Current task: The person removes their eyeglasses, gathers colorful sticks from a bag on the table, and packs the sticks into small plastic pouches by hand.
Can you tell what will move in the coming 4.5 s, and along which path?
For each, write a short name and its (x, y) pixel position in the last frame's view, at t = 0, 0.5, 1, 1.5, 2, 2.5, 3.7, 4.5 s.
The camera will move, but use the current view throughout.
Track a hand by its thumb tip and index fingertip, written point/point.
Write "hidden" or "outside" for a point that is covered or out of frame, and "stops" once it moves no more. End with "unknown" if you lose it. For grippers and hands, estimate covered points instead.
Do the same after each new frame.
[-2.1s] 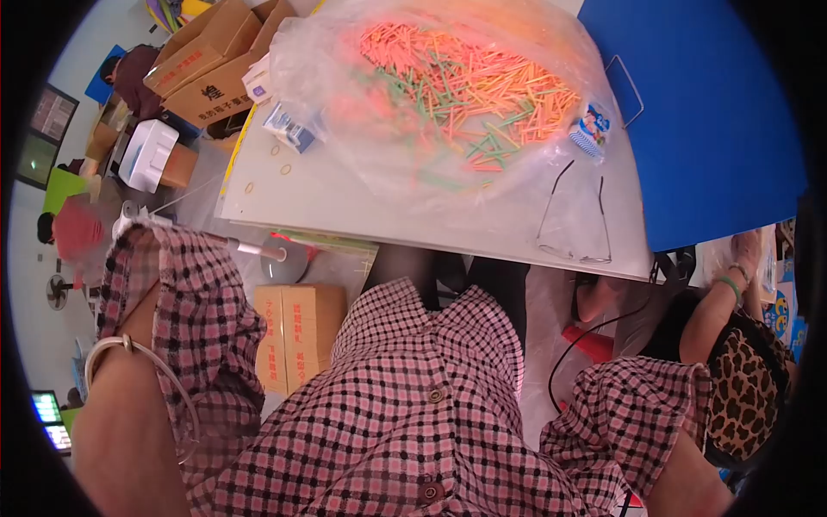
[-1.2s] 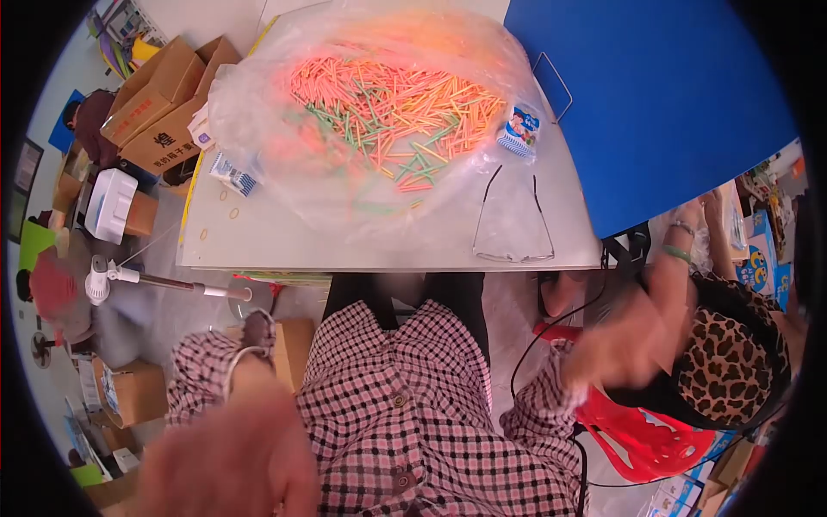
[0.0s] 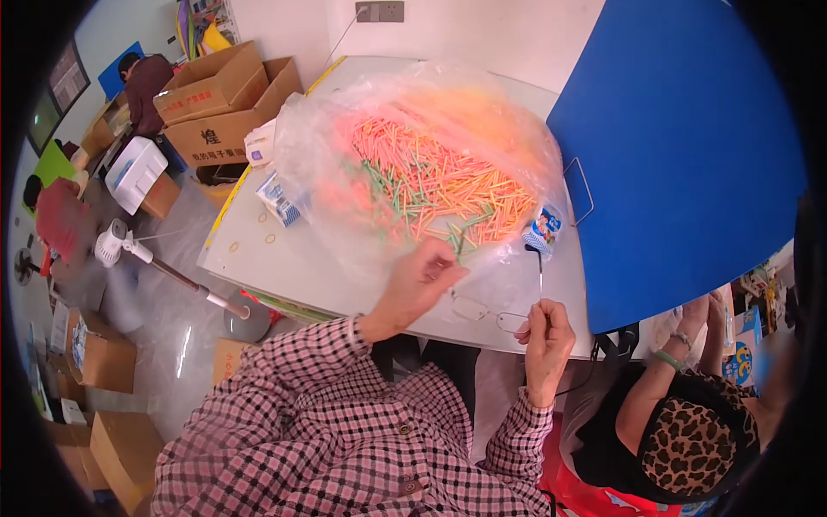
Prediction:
wire-frame eyeglasses: (496, 314) (462, 314) (456, 337) (465, 366) (496, 456) hidden hidden hidden
empty open cardboard box: hidden hidden hidden hidden hidden hidden (305, 505) (289, 515)
left hand: (460, 270)/(458, 254) (415, 289)/(416, 288) (371, 297)/(384, 290) (353, 386)/(350, 361) (239, 485)/(231, 387) (274, 367)/(264, 281) (261, 500)/(264, 510) (282, 498)/(286, 504)
right hand: (535, 310)/(534, 311) (516, 302)/(517, 302) (540, 354)/(543, 347) (608, 431)/(625, 400) outside/(605, 508) outside (337, 310)/(342, 301) (315, 315)/(314, 311)

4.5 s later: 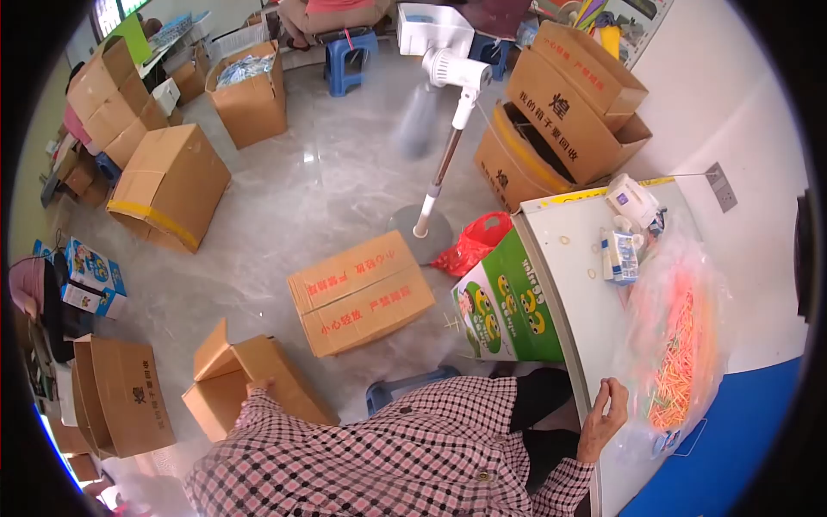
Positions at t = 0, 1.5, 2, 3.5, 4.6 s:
empty open cardboard box: (252, 388) (355, 294) (363, 300) (470, 344) (470, 344)
left hand: (272, 378)/(265, 382) (421, 274)/(400, 266) (435, 299)/(409, 290) (491, 83)/(485, 76) (702, 323)/(717, 319)
right hand: (609, 386)/(609, 382) (625, 447)/(625, 443) (623, 441)/(625, 437) (603, 391)/(604, 387) (628, 428)/(636, 424)

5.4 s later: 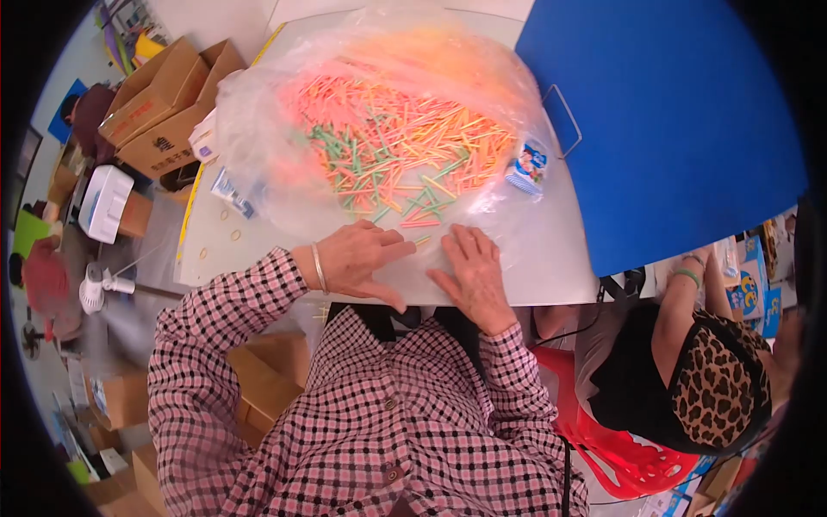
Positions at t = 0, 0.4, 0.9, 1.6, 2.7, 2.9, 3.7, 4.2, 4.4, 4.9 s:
clear plastic bag of colorful sticks: (385, 129) (394, 125) (386, 111) (375, 119) (374, 132) (380, 133) (386, 128) (379, 111) (375, 114) (363, 114)
small bundle of blue cartoon pouches: (527, 165) (527, 165) (527, 165) (527, 165) (527, 165) (527, 165) (541, 163) (554, 106) (546, 118) (551, 138)
left hand: (400, 285)/(414, 240) (537, 180)/(528, 167) (543, 191)/(531, 157) (452, 257)/(442, 233) (355, 267)/(367, 250) (352, 297)/(367, 283) (368, 317)/(381, 305) (346, 284)/(354, 253) (329, 253)/(324, 223) (325, 198)/(317, 162)
right hand: (439, 271)/(451, 238) (445, 280)/(455, 266) (444, 273)/(456, 256) (443, 261)/(452, 235) (459, 257)/(459, 247) (520, 217)/(529, 214) (526, 174)/(559, 176) (535, 116)/(573, 118) (529, 131)/(560, 128) (471, 149)/(500, 129)

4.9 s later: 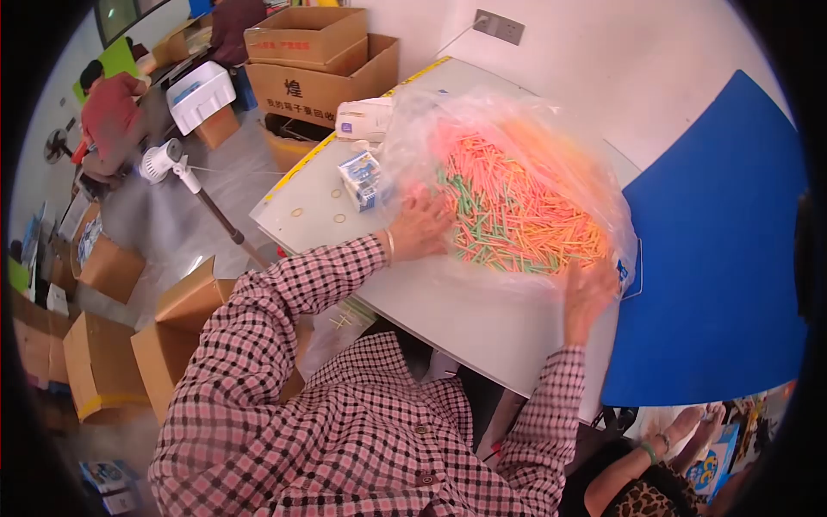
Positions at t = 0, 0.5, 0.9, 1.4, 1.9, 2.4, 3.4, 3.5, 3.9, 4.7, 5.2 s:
clear plastic bag of colorful sticks: (510, 194) (527, 208) (530, 204) (531, 202) (542, 214) (531, 210) (529, 221) (530, 223) (531, 221) (520, 236) (526, 223)
left hand: (443, 239)/(457, 209) (500, 225)/(502, 211) (600, 281)/(609, 278) (624, 273)/(633, 273) (607, 258)/(621, 252) (556, 128)/(590, 125) (576, 146)/(569, 146) (579, 147)/(574, 146) (586, 154)/(585, 151) (575, 159)/(577, 156) (581, 159)/(572, 158)
right hand: (568, 265)/(595, 260) (436, 310)/(456, 282) (437, 317)/(444, 313) (467, 313)/(456, 287) (459, 305)/(480, 286) (584, 193)/(585, 187) (600, 164)/(606, 167) (599, 163)/(604, 163) (603, 151)/(613, 146) (586, 159)/(588, 168) (589, 169)/(587, 173)

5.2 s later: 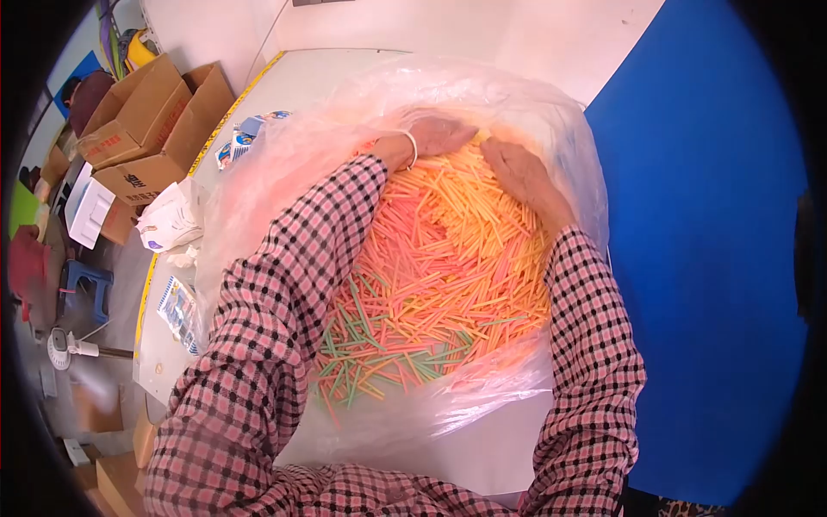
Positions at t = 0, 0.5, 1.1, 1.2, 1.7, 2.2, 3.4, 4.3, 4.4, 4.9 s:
clear plastic bag of colorful sticks: (420, 252) (407, 255) (390, 280) (382, 275) (382, 286) stops
stack of blue-and-white striped pouches: (180, 314) (180, 314) (180, 314) (180, 314) (180, 314) (193, 309) (247, 459) (290, 453) (287, 452) (306, 443)
left hand: (473, 134)/(461, 132) (452, 185)/(431, 181) (376, 206)/(371, 166) (314, 210)/(313, 168) (203, 246)/(201, 203) (184, 309)/(167, 294) (200, 446)/(190, 434) (258, 423)/(244, 419) (238, 406)/(223, 405) (254, 443)/(249, 447)
right hand: (488, 149)/(490, 149) (465, 212)/(470, 181) (432, 269)/(458, 218) (395, 333)/(425, 270) unknown

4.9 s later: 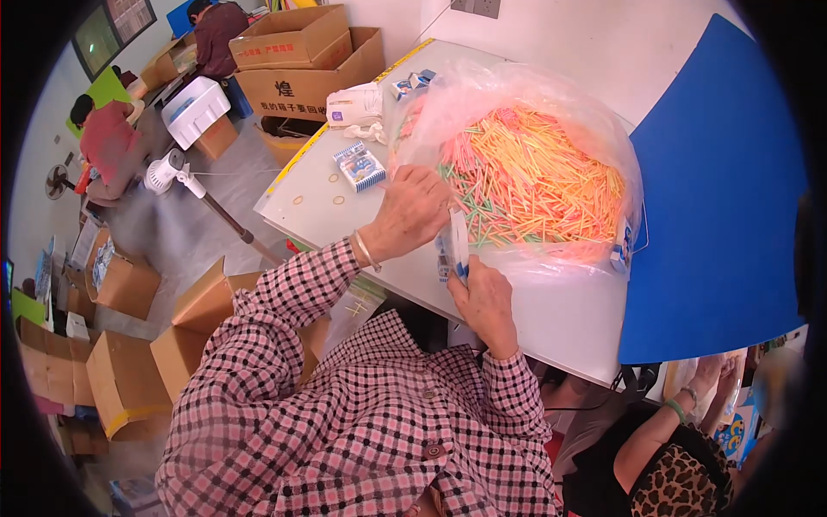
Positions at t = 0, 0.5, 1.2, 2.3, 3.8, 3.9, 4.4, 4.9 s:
clear plastic bag of colorful sticks: (527, 171) (527, 171) (527, 171) (527, 171) (514, 184) (516, 181) (514, 165) (510, 163)
stack of blue-and-white striped pouches: (455, 246) (432, 249) (398, 261) (390, 199) (392, 205) (398, 200) (418, 169) (410, 184)
thin rubber band: (450, 207) (314, 178) (298, 199) stops
left hand: (444, 203)/(443, 200) (314, 184)/(311, 183) (391, 250)/(401, 240) (375, 191)/(374, 187) (373, 197)/(373, 190) (380, 190)/(380, 184) (405, 156)/(402, 154) (398, 170)/(394, 169)
right hand: (454, 275)/(470, 267) (442, 273)/(436, 263) (458, 263)/(460, 249) (522, 292)/(538, 275) (541, 302)/(540, 295) (542, 289)/(542, 282) (539, 255)/(549, 239) (534, 261)/(549, 254)

